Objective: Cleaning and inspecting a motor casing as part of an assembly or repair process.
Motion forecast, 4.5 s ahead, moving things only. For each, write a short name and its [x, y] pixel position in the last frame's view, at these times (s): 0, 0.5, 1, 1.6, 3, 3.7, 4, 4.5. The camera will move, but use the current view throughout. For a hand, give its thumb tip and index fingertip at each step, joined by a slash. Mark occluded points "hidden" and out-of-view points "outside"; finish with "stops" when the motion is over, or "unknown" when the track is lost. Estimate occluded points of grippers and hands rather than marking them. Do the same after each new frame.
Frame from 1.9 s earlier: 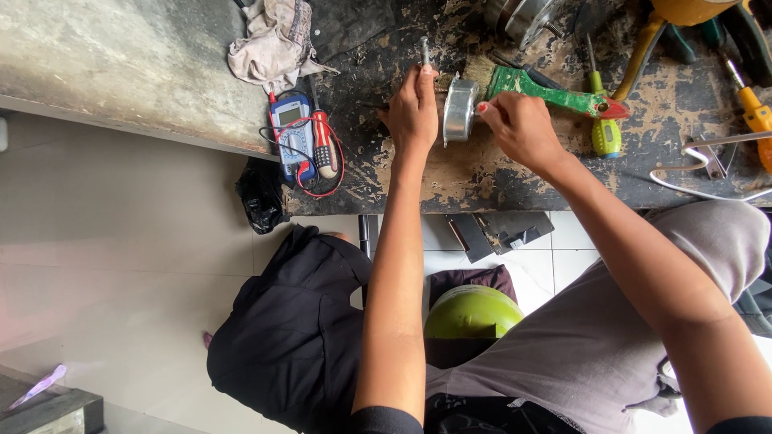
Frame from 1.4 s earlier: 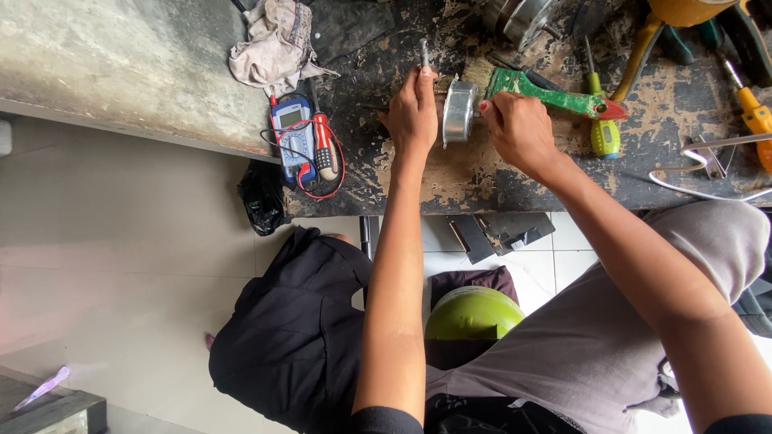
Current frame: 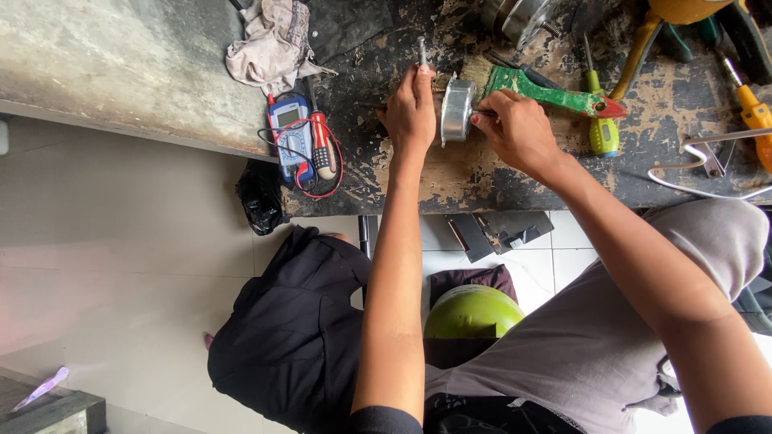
left hand: [420, 71]/[434, 75] [421, 70]/[435, 77] [419, 72]/[434, 78] [421, 72]/[434, 78] [417, 88]/[428, 86] [413, 95]/[427, 91] [407, 111]/[420, 99] [415, 88]/[427, 87]
right hand: [479, 118]/[483, 110] [476, 108]/[480, 133] [481, 106]/[491, 128] [477, 107]/[490, 124] [476, 112]/[487, 127] [473, 114]/[482, 132] [469, 113]/[485, 136] [485, 114]/[483, 114]

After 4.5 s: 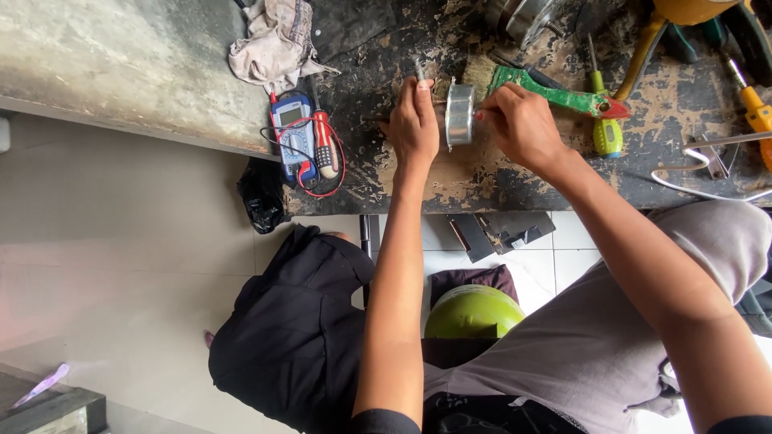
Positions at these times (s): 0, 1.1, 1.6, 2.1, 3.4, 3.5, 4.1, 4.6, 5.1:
left hand: [418, 86]/[430, 86] [419, 72]/[432, 76] [421, 68]/[434, 75] stops
right hand: [488, 113]/[486, 113] [482, 113]/[485, 103] [488, 102]/[487, 106] [488, 96]/[496, 124] [493, 108]/[489, 104] [496, 104]/[490, 104] [494, 109]/[494, 102] [486, 106]/[492, 103] [489, 94]/[501, 124]

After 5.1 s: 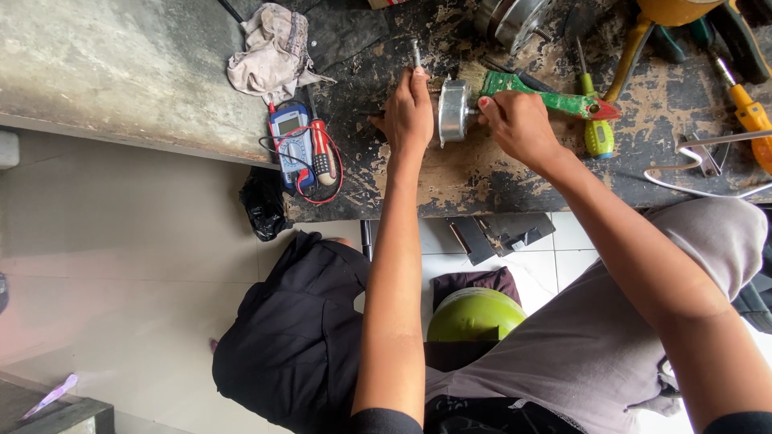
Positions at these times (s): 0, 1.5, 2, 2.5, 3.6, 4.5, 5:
right hand: [482, 99]/[494, 128] [479, 113]/[487, 105] [482, 102]/[494, 129] [483, 97]/[499, 121] [485, 111]/[486, 106] [483, 101]/[501, 121] [489, 106]/[490, 107]

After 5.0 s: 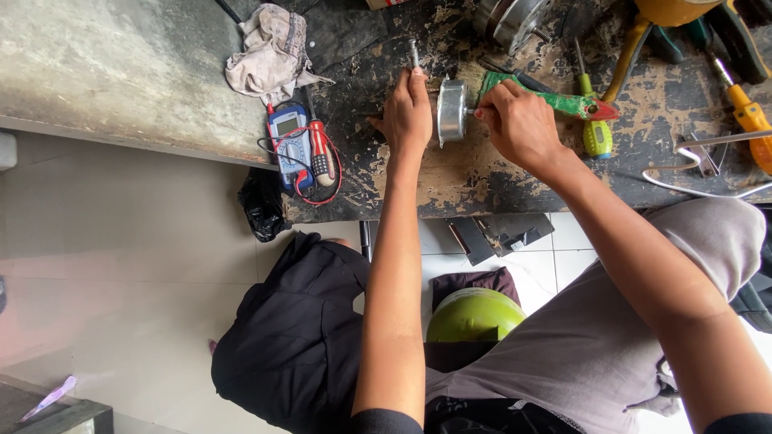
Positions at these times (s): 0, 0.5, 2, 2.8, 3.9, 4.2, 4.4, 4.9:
silver electric fan motor: [443, 111] [444, 112] [445, 111] [446, 104] [444, 134] [445, 135] [444, 140] [437, 166]
green paintbrush with red tip: [531, 96] [531, 96] [518, 95] [551, 127] [553, 104] [546, 102] [547, 103] [545, 114]
left hand: [414, 72]/[428, 80] [414, 73]/[427, 81] [420, 72]/[424, 83] [417, 60]/[424, 71] [433, 120]/[426, 109] [429, 127]/[426, 116] [428, 135]/[425, 126] [426, 178]/[424, 163]
right hand: [487, 105]/[489, 107] [486, 110]/[486, 110] [528, 126]/[547, 85] [579, 134]/[575, 124] [603, 91]/[597, 90] [592, 92]/[585, 89] [602, 90]/[592, 88] [591, 95]/[583, 95]

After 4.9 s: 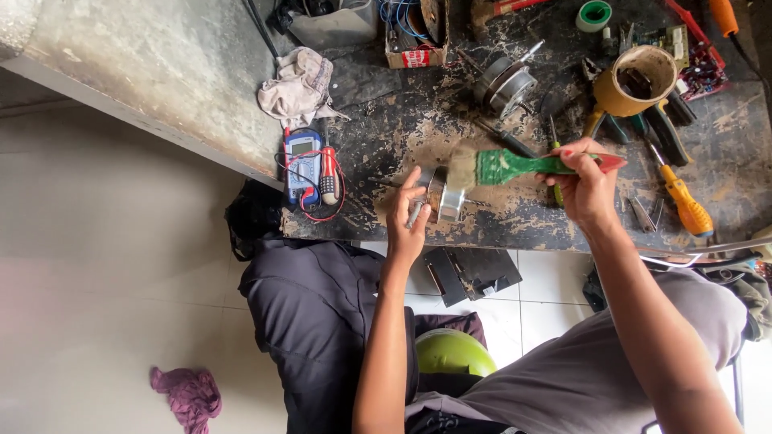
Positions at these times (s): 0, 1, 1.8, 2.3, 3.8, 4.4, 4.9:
silver electric fan motor: [439, 195] [434, 207] [432, 208] [431, 192] [435, 182] stops
green paintbrush with red tip: [528, 166] [524, 168] [520, 164] [522, 178] [508, 178] [514, 194] [536, 167]
left hand: [428, 204]/[428, 191] [435, 233]/[412, 189] [423, 215]/[408, 183] [419, 181]/[412, 168] [433, 159]/[421, 168] [435, 164]/[426, 168] [425, 166]/[426, 169]
right hand: [565, 155]/[558, 155] [554, 156]/[550, 155] [555, 159]/[550, 155] [547, 171]/[543, 168] [544, 173]/[537, 169] [547, 182]/[540, 180] [575, 155]/[573, 157]

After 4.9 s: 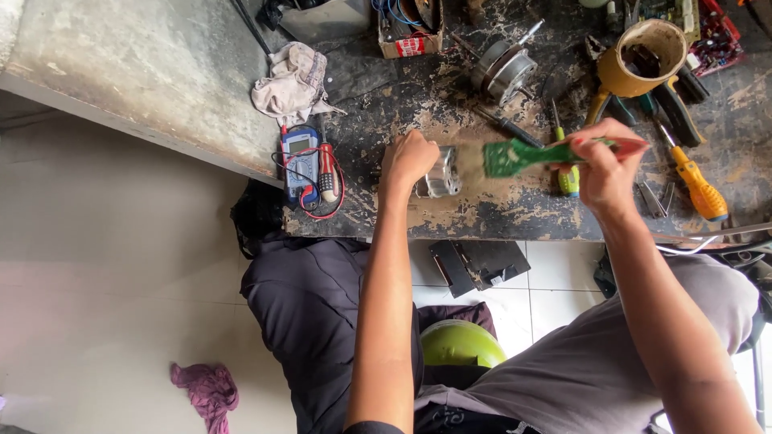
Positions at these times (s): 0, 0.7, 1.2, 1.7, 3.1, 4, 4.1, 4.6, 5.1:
green paintbrush with red tip: [538, 154] [545, 146] [541, 144] [534, 148] [525, 141] [547, 154] [533, 163] [543, 156] [546, 137]
left hand: [424, 158]/[424, 161] [433, 156]/[426, 163] [434, 161]/[433, 167] [426, 162]/[431, 156] [449, 189]/[415, 170] [454, 176]/[416, 167] [458, 170]/[420, 162] [456, 152]/[419, 153] [459, 171]/[425, 166]
right hand: [579, 140]/[576, 142] [584, 139]/[581, 137] [579, 138]/[574, 134] [560, 143]/[557, 142] [553, 139]/[550, 136] [588, 140]/[584, 138] [558, 153]/[556, 152] [578, 141]/[575, 139] [582, 132]/[579, 133]

